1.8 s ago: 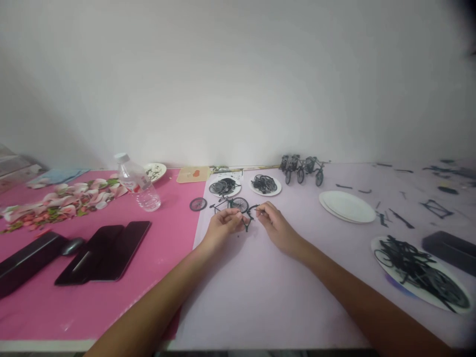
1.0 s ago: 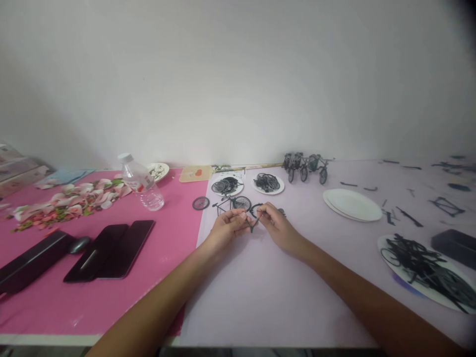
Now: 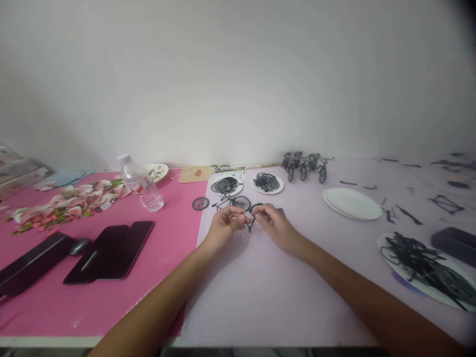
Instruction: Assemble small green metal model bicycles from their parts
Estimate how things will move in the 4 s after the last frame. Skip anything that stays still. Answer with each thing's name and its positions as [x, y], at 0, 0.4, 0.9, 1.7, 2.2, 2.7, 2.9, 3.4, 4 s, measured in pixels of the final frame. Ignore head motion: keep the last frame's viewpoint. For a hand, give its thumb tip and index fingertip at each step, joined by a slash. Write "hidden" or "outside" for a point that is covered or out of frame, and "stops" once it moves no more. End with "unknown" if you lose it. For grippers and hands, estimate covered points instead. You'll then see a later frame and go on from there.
left hand: [249, 215]/[244, 214] [244, 209]/[248, 217] [257, 225]/[254, 221] [254, 218]/[249, 215] [256, 223]/[251, 224] [253, 223]/[248, 225] [253, 224]/[250, 227] [248, 215]/[246, 214] [233, 203]/[230, 203]
right hand: [256, 215]/[253, 215] [257, 212]/[254, 213] [255, 218]/[253, 217] [258, 213]/[257, 215] [261, 211]/[261, 224] [257, 215]/[261, 226] [258, 214]/[262, 229] [253, 222]/[261, 221] [253, 219]/[264, 221]

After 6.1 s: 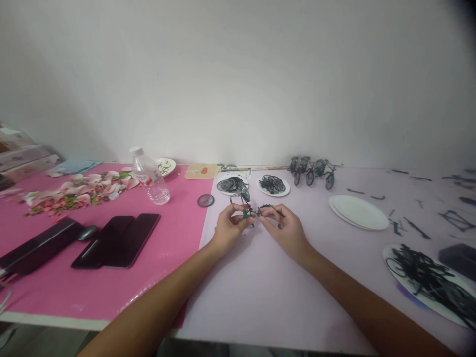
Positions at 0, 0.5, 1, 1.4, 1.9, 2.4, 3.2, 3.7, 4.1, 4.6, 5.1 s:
right hand: [261, 217]/[273, 221] [259, 220]/[266, 219] [258, 222]/[263, 220] [258, 223]/[261, 219] [258, 223]/[262, 222] [259, 222]/[263, 220] [259, 222]/[262, 220] [265, 216]/[267, 222] [266, 217]/[267, 221] [265, 216]/[268, 228] [265, 217]/[268, 221]

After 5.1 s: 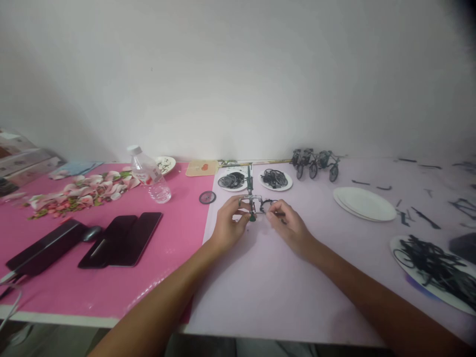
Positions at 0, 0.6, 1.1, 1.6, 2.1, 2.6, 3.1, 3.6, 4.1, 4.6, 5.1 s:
left hand: [250, 212]/[253, 213] [251, 212]/[254, 213] [254, 213]/[251, 210] [257, 215]/[252, 211] [258, 215]/[253, 212] [256, 214]/[253, 211] [256, 214]/[253, 210] [255, 213]/[252, 209] [259, 215]/[252, 208] stops
right hand: [268, 212]/[271, 216] [268, 213]/[272, 218] [272, 208]/[275, 217] stops

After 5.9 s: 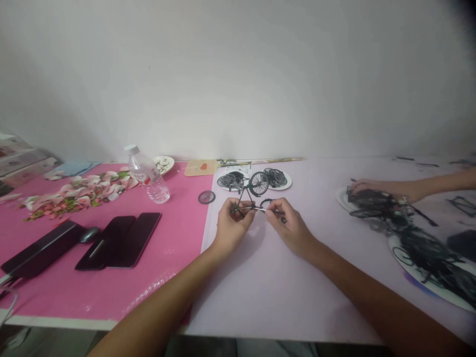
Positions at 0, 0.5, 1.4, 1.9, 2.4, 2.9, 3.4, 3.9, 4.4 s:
partly assembled green model bicycle: [248, 192] [252, 197] [246, 202] [245, 203] [248, 205] [260, 195] [268, 194] stops
small dark screwdriver: [274, 212] [283, 212] [294, 209] [285, 213] [293, 223] [292, 215] [298, 215] stops
left hand: [256, 210]/[241, 208] [259, 218]/[242, 210] [258, 207]/[255, 200] [261, 208]/[258, 207] [263, 211]/[263, 209] [270, 221]/[264, 205] [265, 217]/[262, 206] [260, 213]/[258, 213] [258, 213]/[260, 214]
right hand: [267, 211]/[269, 211] [290, 197]/[282, 198] [265, 211]/[285, 213] [268, 212]/[287, 218] [268, 212]/[289, 223] [269, 209]/[288, 220] [267, 211]/[284, 217] stops

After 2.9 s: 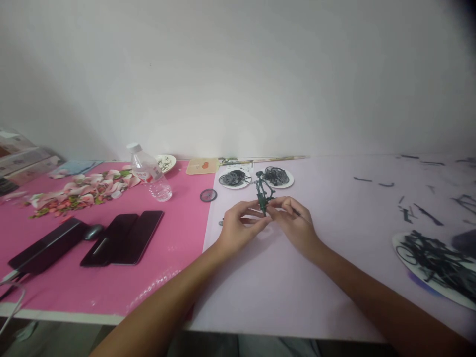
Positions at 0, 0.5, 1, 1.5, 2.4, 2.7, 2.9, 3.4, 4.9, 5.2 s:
partly assembled green model bicycle: [263, 193] [271, 192] [271, 193] [271, 194] [270, 194] [270, 195] [270, 195] [270, 196] [255, 205] [256, 205]
small dark screwdriver: [295, 213] [300, 213] [300, 214] [299, 215] [295, 214] [294, 214] [294, 214] [293, 214] [283, 214] [283, 214]
left hand: [272, 219]/[266, 203] [267, 215]/[264, 204] [262, 212]/[260, 211] [260, 211]/[262, 212] [258, 213]/[260, 212] [257, 213]/[260, 212] [258, 213]/[261, 214] [258, 214]/[260, 214] [242, 193]/[255, 200] [248, 200]/[255, 201]
right hand: [271, 207]/[290, 218] [270, 209]/[287, 215] [269, 212]/[285, 216] [268, 212]/[283, 215] [268, 212]/[286, 216] [267, 213]/[282, 215] stops

